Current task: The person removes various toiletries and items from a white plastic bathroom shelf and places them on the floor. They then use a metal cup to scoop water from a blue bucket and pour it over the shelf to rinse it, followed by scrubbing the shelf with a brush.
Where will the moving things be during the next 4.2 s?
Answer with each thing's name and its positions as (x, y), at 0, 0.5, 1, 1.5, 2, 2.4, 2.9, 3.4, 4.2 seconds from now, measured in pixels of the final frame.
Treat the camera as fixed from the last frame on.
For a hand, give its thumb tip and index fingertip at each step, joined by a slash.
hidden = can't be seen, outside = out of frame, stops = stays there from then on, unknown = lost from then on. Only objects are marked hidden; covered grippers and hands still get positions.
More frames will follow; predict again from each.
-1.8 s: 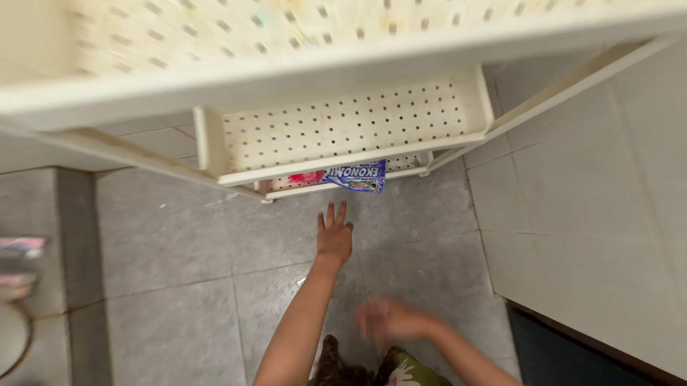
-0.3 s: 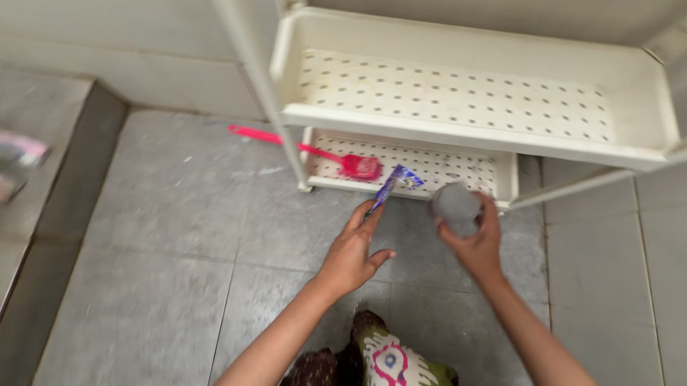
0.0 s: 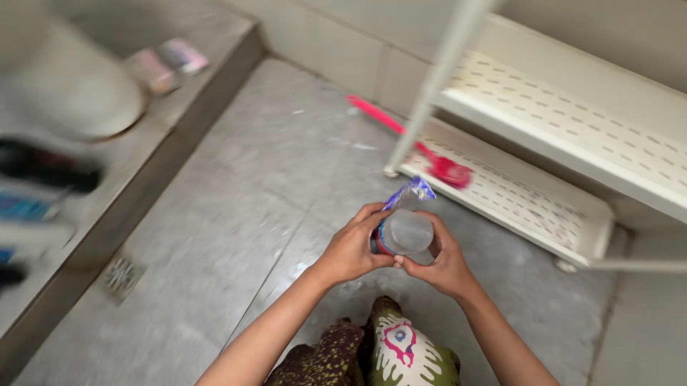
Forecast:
purple Ekonomi soap pouch: (408, 192) (33, 329) outside outside outside stops
red-labelled bottle with grey cap: (404, 234) (79, 346) outside outside hidden hidden hidden hidden hidden
pink long-handled toilet brush: (414, 145) (414, 145) (414, 145) (414, 145) (414, 145) (414, 145) (414, 145) (383, 142) (425, 206)
left hand: (400, 266)/(390, 210) (125, 342)/(82, 331) outside outside (154, 305)/(142, 285) (344, 190)/(354, 177) (404, 150)/(411, 136) (403, 154)/(398, 148) (450, 218)/(451, 211)
right hand: (399, 261)/(409, 215) (196, 297)/(181, 255) (137, 347)/(127, 323) (165, 317)/(159, 295) (307, 237)/(308, 218) (473, 205)/(478, 188) (567, 163)/(578, 145) (557, 164)/(572, 150) (530, 162)/(556, 145)

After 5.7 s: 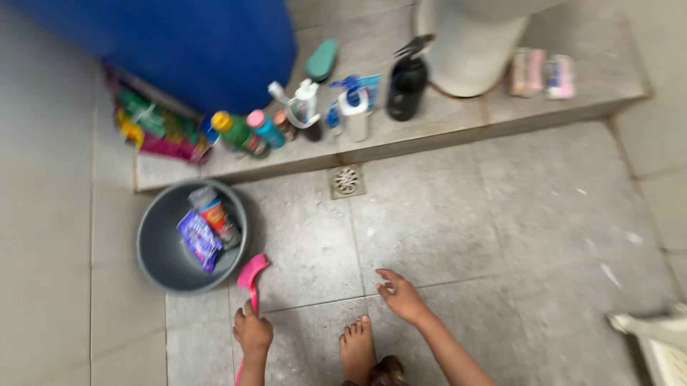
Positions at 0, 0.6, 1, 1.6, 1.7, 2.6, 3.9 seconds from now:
pink long-handled toilet brush: (252, 311) (238, 302) stops
white plastic tiered shelf: (657, 348) (657, 348) (657, 348) outside outside outside outside
left hand: (260, 316)/(244, 297) outside/(523, 361) outside outside outside outside unknown
right hand: (376, 285)/(376, 270) outside outside outside outside outside unknown

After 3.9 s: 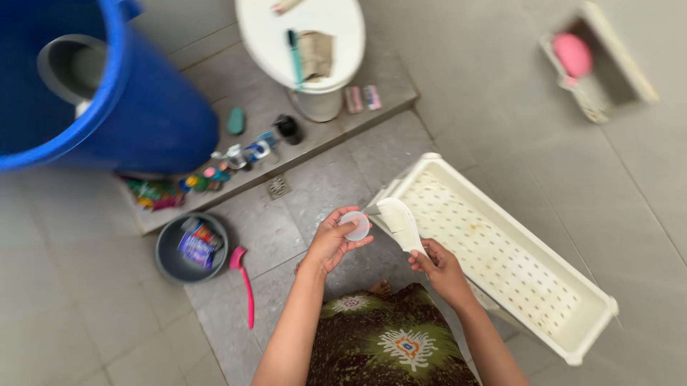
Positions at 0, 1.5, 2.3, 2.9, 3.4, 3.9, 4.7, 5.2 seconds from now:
white comb: (403, 227) (319, 174) (276, 90) (289, 40) (271, 31) stops
grey water dipper cup: (75, 73) (75, 73) (75, 73) (75, 73) (75, 73) (87, 92) (60, 71) outside
left hand: (355, 221)/(357, 209) (266, 198)/(261, 191) (277, 129)/(275, 126) (271, 76)/(273, 58) (176, 89)/(176, 84) (85, 128)/(70, 126) (63, 95)/(60, 107) outside
right hand: (414, 253)/(411, 248) (317, 190)/(319, 185) (315, 141)/(316, 138) (318, 145)/(317, 145) (305, 144)/(305, 143) (277, 171)/(277, 169) (269, 210)/(271, 204) (304, 250)/(306, 243)

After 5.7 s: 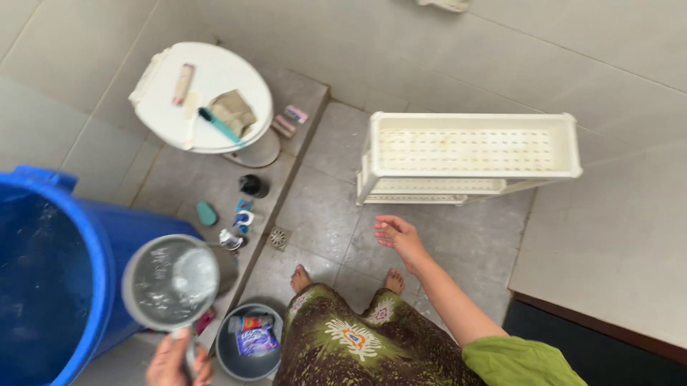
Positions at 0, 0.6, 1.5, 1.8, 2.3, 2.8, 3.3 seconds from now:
grey water dipper cup: (177, 281) (362, 190) (484, 132) (510, 131) (389, 125) (448, 101) (433, 97)
left hand: (184, 332)/(194, 324) (370, 223)/(357, 224) (501, 167)/(482, 164) (530, 169)/(514, 166) (419, 170)/(408, 161) (455, 168)/(456, 159) (456, 135)/(442, 129)
right hand: (384, 225)/(377, 220) (392, 178)/(388, 172) (492, 154)/(489, 149) (514, 150)/(512, 143) (424, 151)/(417, 143) (438, 119)/(428, 120) (515, 117)/(515, 130)

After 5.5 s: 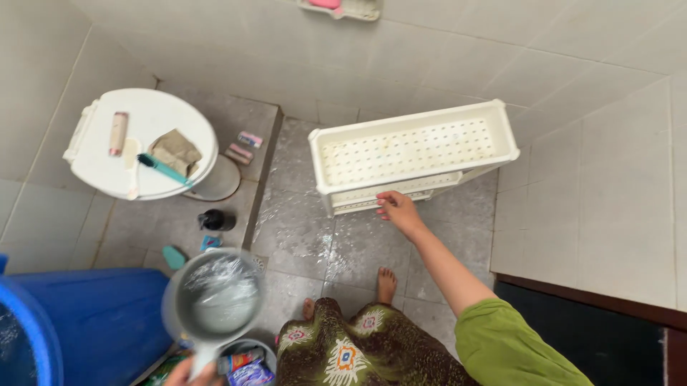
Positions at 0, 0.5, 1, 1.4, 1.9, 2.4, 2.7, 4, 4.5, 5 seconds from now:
grey water dipper cup: (215, 297) (440, 158) (409, 137) (305, 170) (382, 154) (486, 94) (469, 88) outside (187, 312) (292, 251)
left hand: (229, 357)/(231, 357) (451, 193)/(434, 192) (423, 172)/(408, 171) (334, 209)/(316, 215) (404, 203)/(387, 202) (474, 164)/(474, 158) (465, 167)/(459, 161) (89, 384)/outside unknown
right hand: (383, 202)/(378, 198) (452, 147)/(448, 144) (427, 145)/(425, 141) (338, 182)/(333, 178) (391, 166)/(387, 163) (470, 128)/(461, 126) (455, 129)/(457, 130) (433, 226)/(432, 223) (439, 243)/(437, 242) (464, 253)/(459, 252)

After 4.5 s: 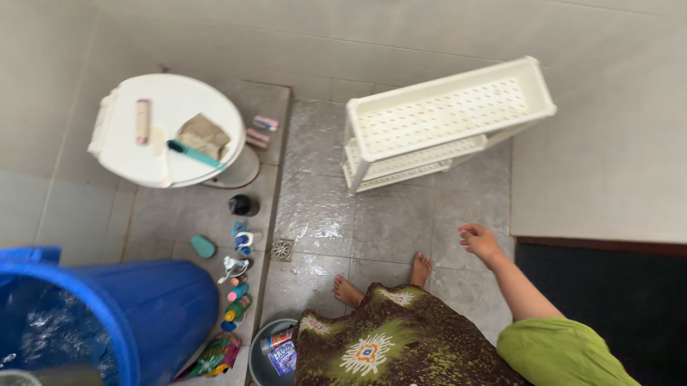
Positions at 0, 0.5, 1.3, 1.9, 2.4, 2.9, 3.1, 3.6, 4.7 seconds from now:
grey water dipper cup: (211, 318) (311, 249) (473, 184) (403, 196) (371, 222) outside outside (78, 361) hidden
right hand: (463, 231)/(459, 229) (488, 240)/(482, 238) (514, 236)/(506, 233) (491, 220)/(483, 220) (472, 221)/(464, 220) (406, 226)/(401, 226) (397, 227)/(392, 226) (390, 218)/(386, 220) (363, 236)/(361, 238)

